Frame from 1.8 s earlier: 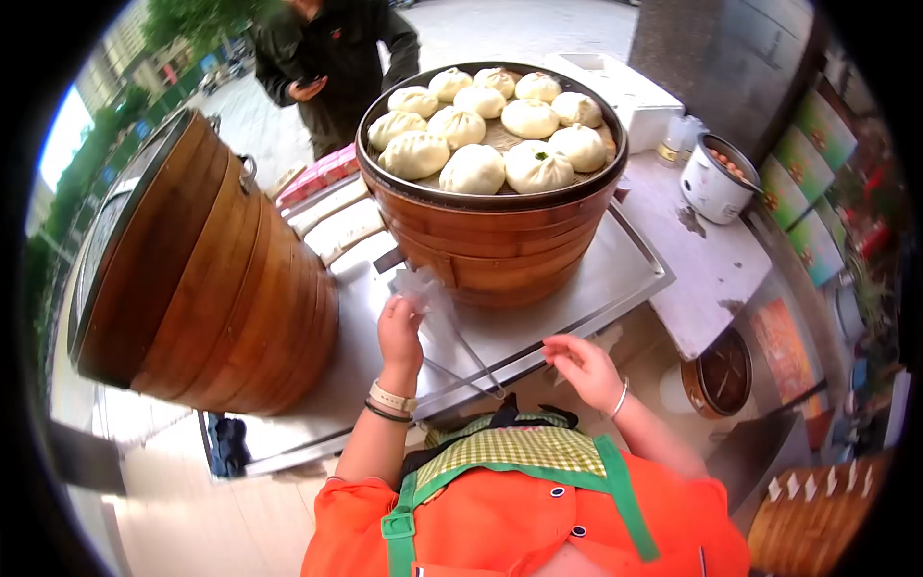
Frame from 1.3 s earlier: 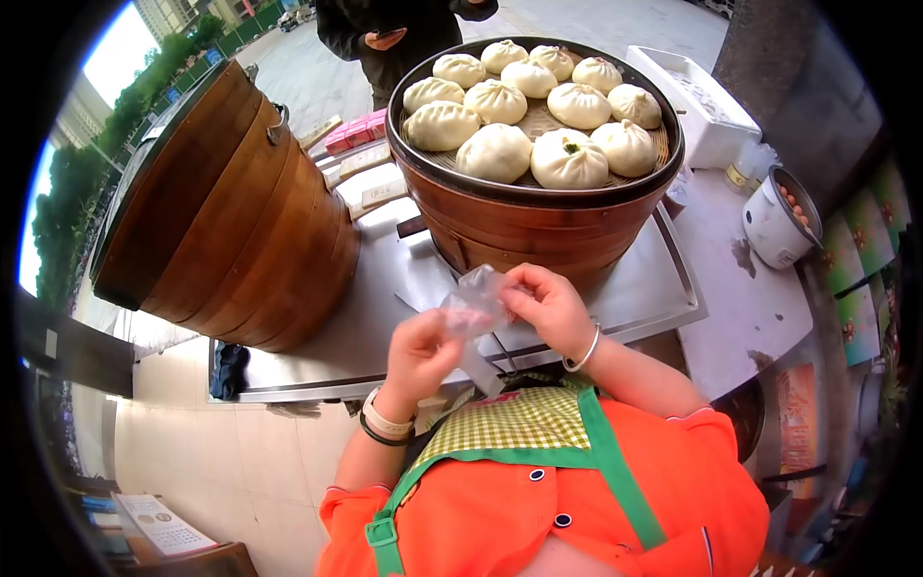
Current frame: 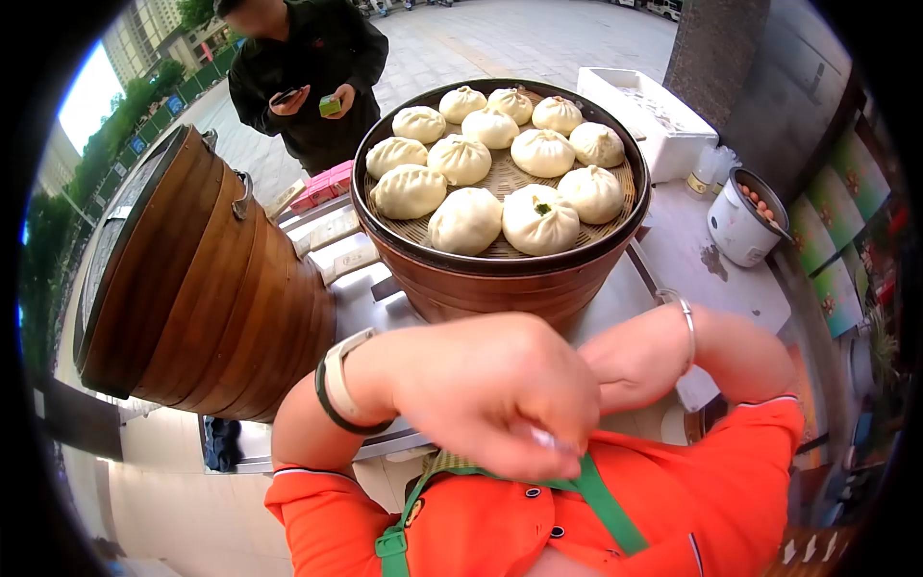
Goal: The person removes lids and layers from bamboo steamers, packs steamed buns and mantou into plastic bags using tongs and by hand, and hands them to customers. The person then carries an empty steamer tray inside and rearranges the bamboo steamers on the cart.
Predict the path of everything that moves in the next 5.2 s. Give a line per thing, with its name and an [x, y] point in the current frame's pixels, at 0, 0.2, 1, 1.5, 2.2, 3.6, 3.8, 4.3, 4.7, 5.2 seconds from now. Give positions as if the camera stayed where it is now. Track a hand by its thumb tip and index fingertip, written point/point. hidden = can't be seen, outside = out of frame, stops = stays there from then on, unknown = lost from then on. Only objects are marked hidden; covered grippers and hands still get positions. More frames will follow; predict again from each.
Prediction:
clear plastic bag: [548, 439] [539, 284] [483, 208] [460, 168] [342, 410] [353, 372] [353, 374] [357, 374] [361, 378] [339, 385]
round white steamed bun: [464, 221] [464, 221] [449, 208] [410, 150] [352, 411] [355, 371] [353, 372] [354, 372] [357, 379] hidden
oval pleated steamed bun: [408, 190] [408, 190] [408, 190] [408, 190] [408, 190] [401, 182] [410, 167] [406, 174] [359, 157] [363, 380]
metal tongs: [460, 408] [460, 408] [460, 408] [460, 408] [460, 408] [445, 172] [458, 159] [449, 170] [450, 240] [403, 386]
left hand: [569, 471]/[560, 447] [587, 425]/[578, 416] [494, 387]/[504, 360] [429, 400]/[434, 382] [310, 407]/[308, 408] [333, 380]/[328, 377] [334, 374]/[328, 366] [337, 368]/[334, 363] [329, 359]/[332, 362] [308, 376]/[314, 379]
right hand: [572, 415]/[561, 419] [584, 303]/[592, 297] [458, 242]/[429, 209] [403, 191]/[403, 128] [348, 389]/[342, 409] [521, 188]/[510, 147] [522, 183]/[547, 181] [518, 193]/[523, 164] [490, 252]/[471, 274] [440, 416]/[435, 381]

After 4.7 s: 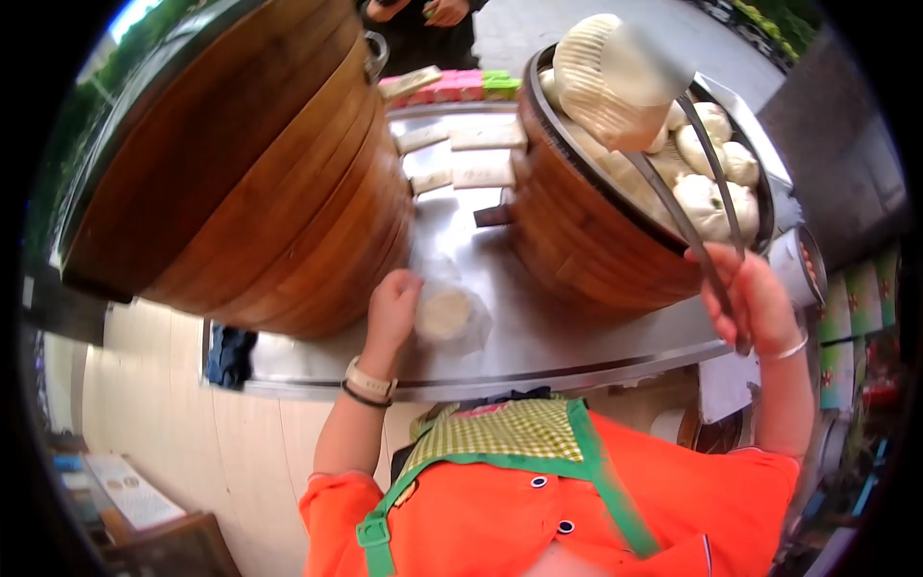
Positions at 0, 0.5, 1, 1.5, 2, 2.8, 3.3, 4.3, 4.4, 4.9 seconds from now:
clear plastic bag: [448, 312] [427, 317] [406, 317] [425, 283] [433, 222] [473, 32] [472, 46] hidden hidden hidden
oval pleated steamed bun: [606, 79] [441, 313] [416, 310] [423, 284] [419, 241] [451, 47] [459, 55] hidden hidden hidden
metal tongs: [692, 216] [488, 332] [516, 305] [546, 308] [553, 323] [568, 350] [560, 347] [499, 333] stops
bamboo steamer tier with woven lid: [173, 130] [173, 130] [173, 130] [173, 130] [173, 130] hidden hidden [173, 118] [173, 102] outside
left hand: [415, 283]/[415, 286] [387, 298]/[394, 303] [374, 308]/[363, 296] [451, 296]/[428, 274] [412, 103]/[409, 99] outside outside [60, 238]/[65, 236] [59, 230]/[62, 231] unknown
right hand: [745, 252]/[694, 255] [536, 374]/[540, 335] [580, 361]/[592, 294] [588, 368]/[601, 318] [597, 383]/[604, 336] [616, 389]/[616, 354] [602, 395]/[604, 349] outside/[278, 0] outside [799, 62]/[796, 65]

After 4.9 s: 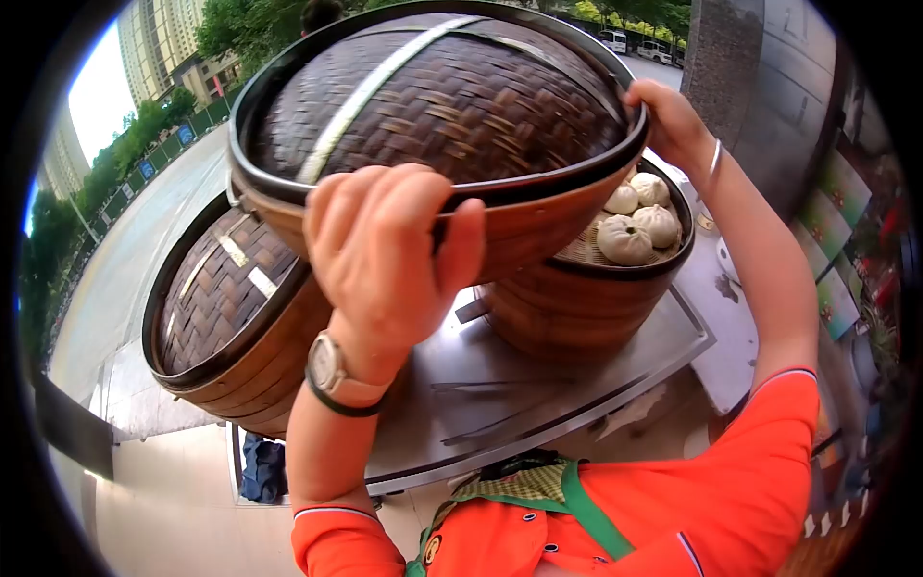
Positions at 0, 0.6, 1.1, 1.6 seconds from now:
bamboo steamer tier with woven lid: [440, 137] [592, 183] [593, 177] hidden
left hand: [466, 192]/[440, 176] [595, 208]/[605, 197] [501, 539]/[499, 523] outside
right hand: [628, 95]/[627, 99] [706, 181]/[694, 178] [585, 482]/[576, 478] outside

